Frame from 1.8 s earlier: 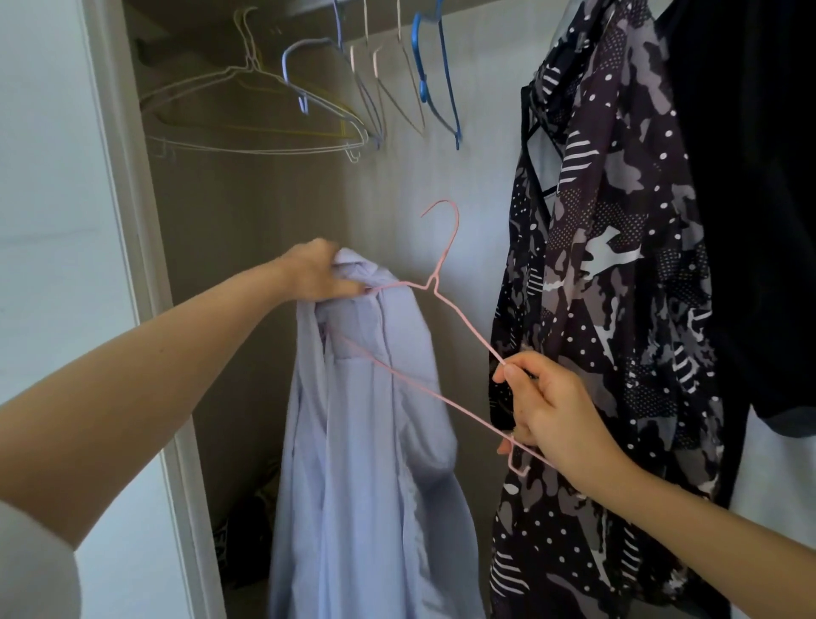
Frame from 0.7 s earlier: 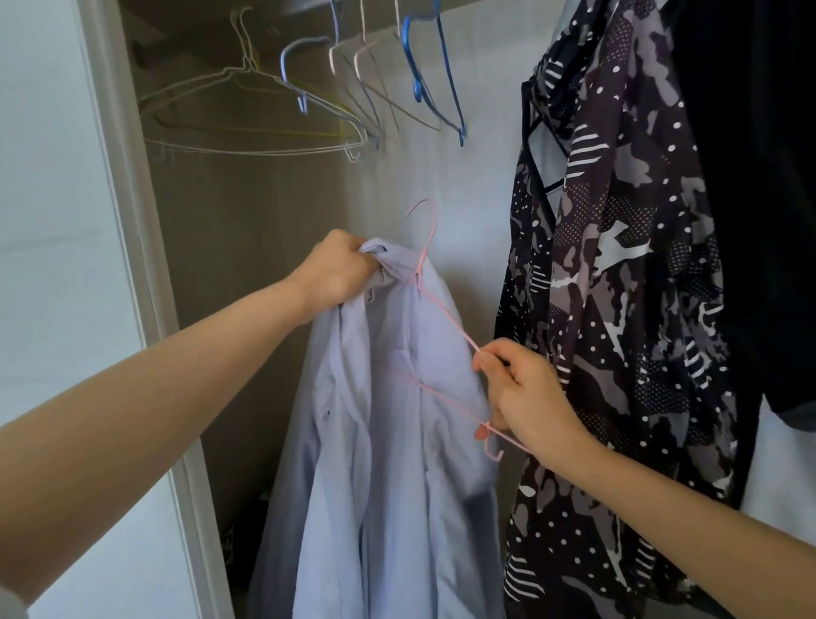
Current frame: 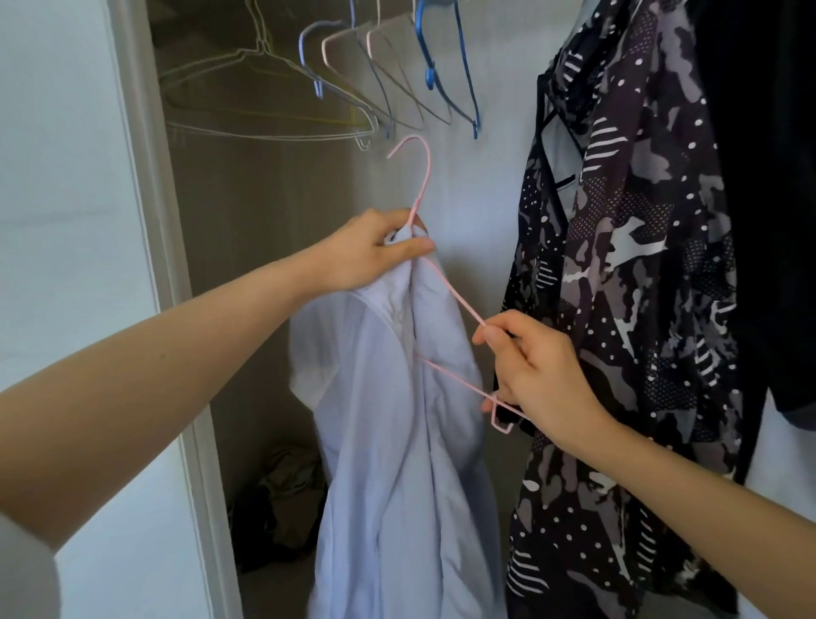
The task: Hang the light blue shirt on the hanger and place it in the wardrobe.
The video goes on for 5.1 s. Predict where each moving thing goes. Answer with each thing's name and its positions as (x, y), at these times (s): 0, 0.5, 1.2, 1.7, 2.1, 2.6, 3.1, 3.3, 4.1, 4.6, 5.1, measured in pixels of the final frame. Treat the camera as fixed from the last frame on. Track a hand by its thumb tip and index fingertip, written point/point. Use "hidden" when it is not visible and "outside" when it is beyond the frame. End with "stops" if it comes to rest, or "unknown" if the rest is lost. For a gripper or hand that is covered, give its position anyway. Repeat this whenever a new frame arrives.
light blue shirt: (395, 434) (335, 439) (335, 425) (319, 425) (345, 438) (413, 405) (428, 396) (423, 392) (408, 396) (404, 400) (419, 404)
pink wire hanger: (427, 281) (377, 272) (336, 232) (346, 228) (337, 227) (328, 217) (355, 231) (357, 212) (382, 188) (399, 225) (405, 228)
left hand: (428, 244)/(420, 247) (375, 216)/(365, 238) (313, 175)/(310, 210) (329, 174)/(312, 213) (310, 157)/(312, 194) (288, 150)/(294, 192) (326, 163)/(323, 191) (328, 151)/(324, 177) (356, 124)/(356, 152) (386, 184)/(375, 217) (407, 204)/(383, 220)
right hand: (487, 328)/(477, 342) (452, 401)/(443, 390) (410, 492)/(430, 466) (368, 506)/(380, 522) (427, 373)/(432, 388) (465, 232)/(483, 249) (467, 210)/(471, 218) (477, 223)/(488, 245) (475, 260)/(506, 233) (416, 212)/(421, 203) (434, 249)/(465, 265)

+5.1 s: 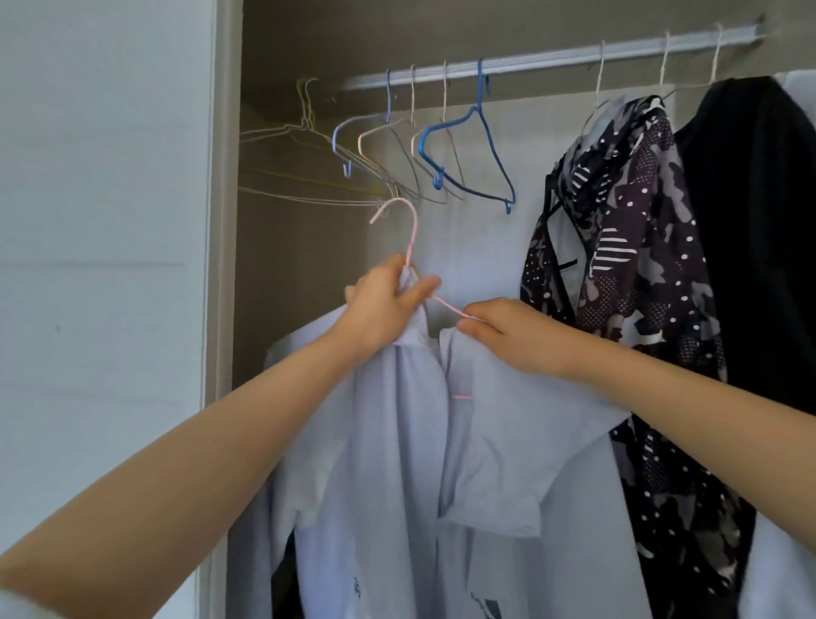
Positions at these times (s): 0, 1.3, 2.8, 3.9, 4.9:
light blue shirt: (433, 472) (515, 459) (496, 371) (634, 286) (519, 256)
pink wire hanger: (431, 300) (498, 281) (470, 202) (609, 63) (547, 75)
left hand: (435, 279)/(412, 290) (448, 322)/(431, 290) (413, 198)/(421, 206) (624, 230)/(627, 169) (529, 219)/(544, 165)
right hand: (456, 321)/(485, 339) (532, 280)/(531, 280) (591, 227)/(633, 251) (741, 73)/(719, 62) (577, 97)/(566, 86)

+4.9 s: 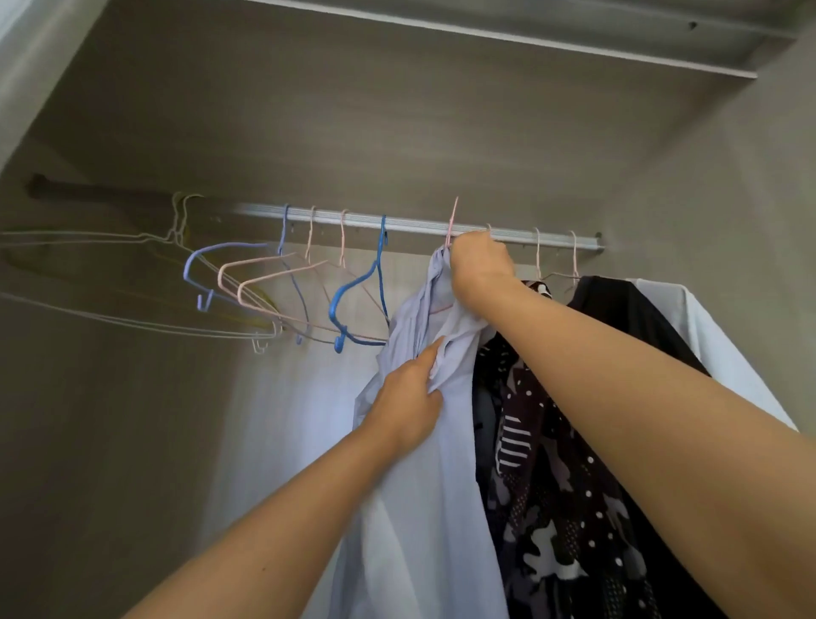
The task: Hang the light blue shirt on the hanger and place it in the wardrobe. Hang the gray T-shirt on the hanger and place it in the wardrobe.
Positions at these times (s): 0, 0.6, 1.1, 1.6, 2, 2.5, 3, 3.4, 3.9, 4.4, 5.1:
light blue shirt: (427, 466) (424, 545) outside outside outside hidden hidden hidden hidden hidden hidden
pink wire hanger: (449, 243) (437, 269) (480, 259) (480, 259) hidden hidden hidden hidden hidden hidden hidden
left hand: (432, 385)/(447, 327) (438, 429)/(434, 412) (428, 501)/(423, 437) outside unknown
right hand: (476, 267)/(465, 255) (463, 312)/(459, 283) (491, 420)/(481, 358) outside unknown

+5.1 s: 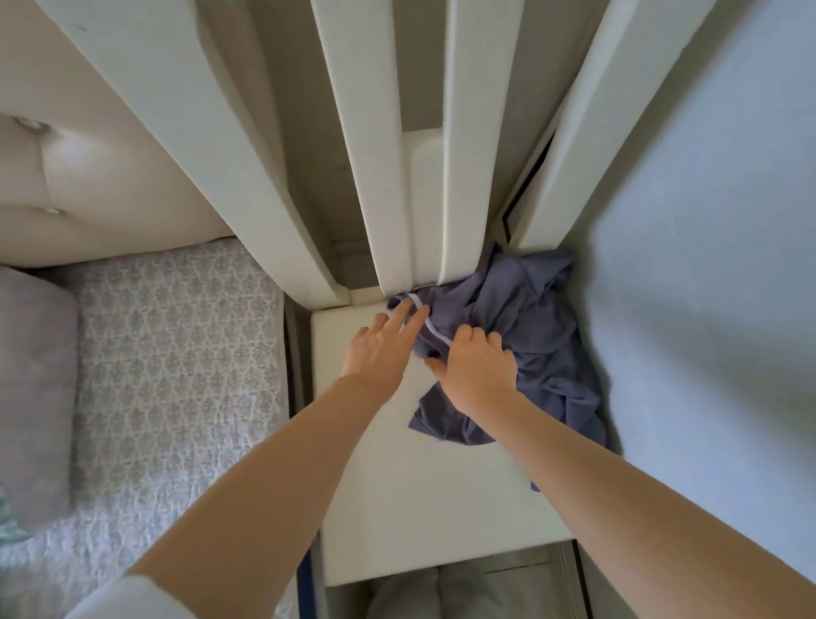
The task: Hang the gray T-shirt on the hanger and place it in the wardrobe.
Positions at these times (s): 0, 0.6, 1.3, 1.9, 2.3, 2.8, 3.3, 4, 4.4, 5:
gray T-shirt: (510, 345) (503, 356) (534, 395) hidden hidden hidden hidden hidden hidden hidden
left hand: (391, 353)/(420, 299) (422, 345)/(426, 329) (358, 252)/(380, 240) unknown
right hand: (429, 355)/(464, 332) (505, 350)/(499, 370) (680, 304)/(676, 284) unknown

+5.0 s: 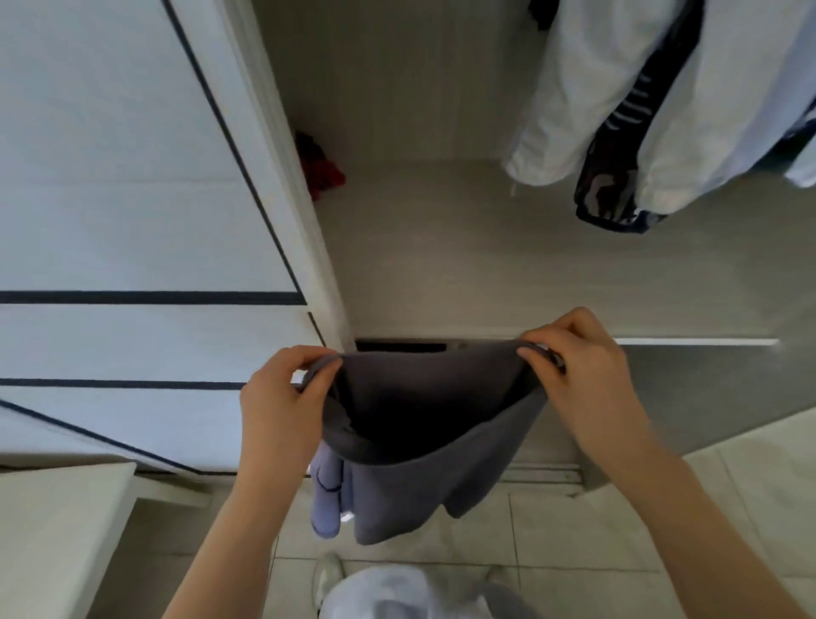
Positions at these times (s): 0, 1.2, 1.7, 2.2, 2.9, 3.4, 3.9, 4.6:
gray T-shirt: (421, 440) (673, 109) outside outside hidden hidden outside outside
left hand: (327, 361)/(340, 356) outside unknown
right hand: (526, 350)/(526, 341) outside unknown

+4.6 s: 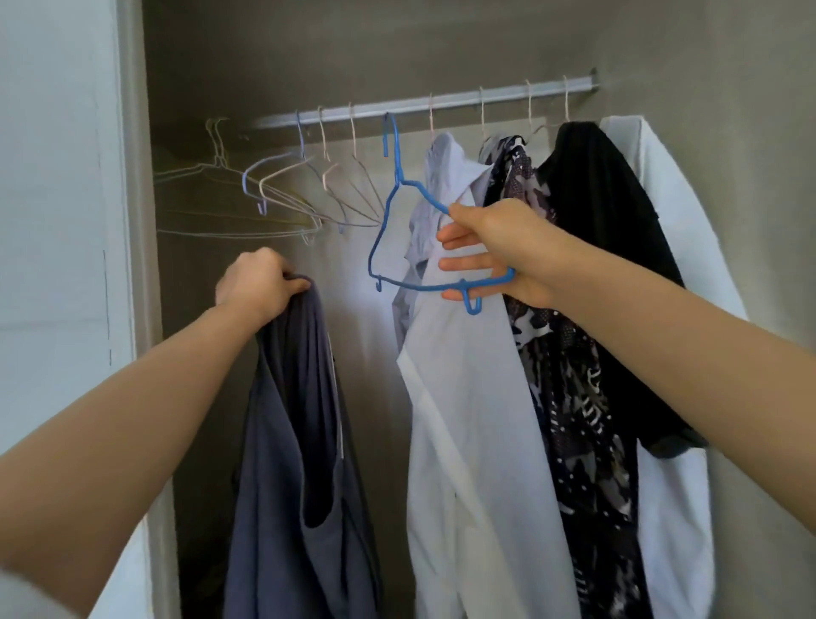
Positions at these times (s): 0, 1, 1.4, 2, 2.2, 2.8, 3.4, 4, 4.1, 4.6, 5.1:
gray T-shirt: (300, 466) (270, 554) (333, 529) (327, 492) (303, 499) (279, 514) (372, 516) (419, 491) (427, 489) (442, 446) (405, 404)
blue plastic hanger: (414, 236) (414, 343) (385, 371) (380, 347) (362, 331) (321, 323) (322, 326) (399, 282) (399, 280) (404, 221) (354, 203)
left hand: (309, 281)/(295, 281) (275, 347)/(261, 347) (341, 304)/(334, 310) (353, 258)/(325, 286) (333, 248)/(320, 287) (288, 246)/(293, 291) (277, 253)/(265, 293) (397, 255)/(375, 295) (383, 248)/(385, 298) (316, 261)/(279, 289) (275, 236)/(276, 255)
right hand: (445, 213)/(435, 243) (549, 333)/(516, 356) (479, 369)/(457, 391) (486, 359)/(430, 376) (476, 381)/(426, 377) (381, 550)/(373, 516) (485, 429)/(481, 432) (456, 294)/(456, 305) (473, 280)/(468, 290) (524, 255)/(519, 231) (500, 239)/(488, 272)

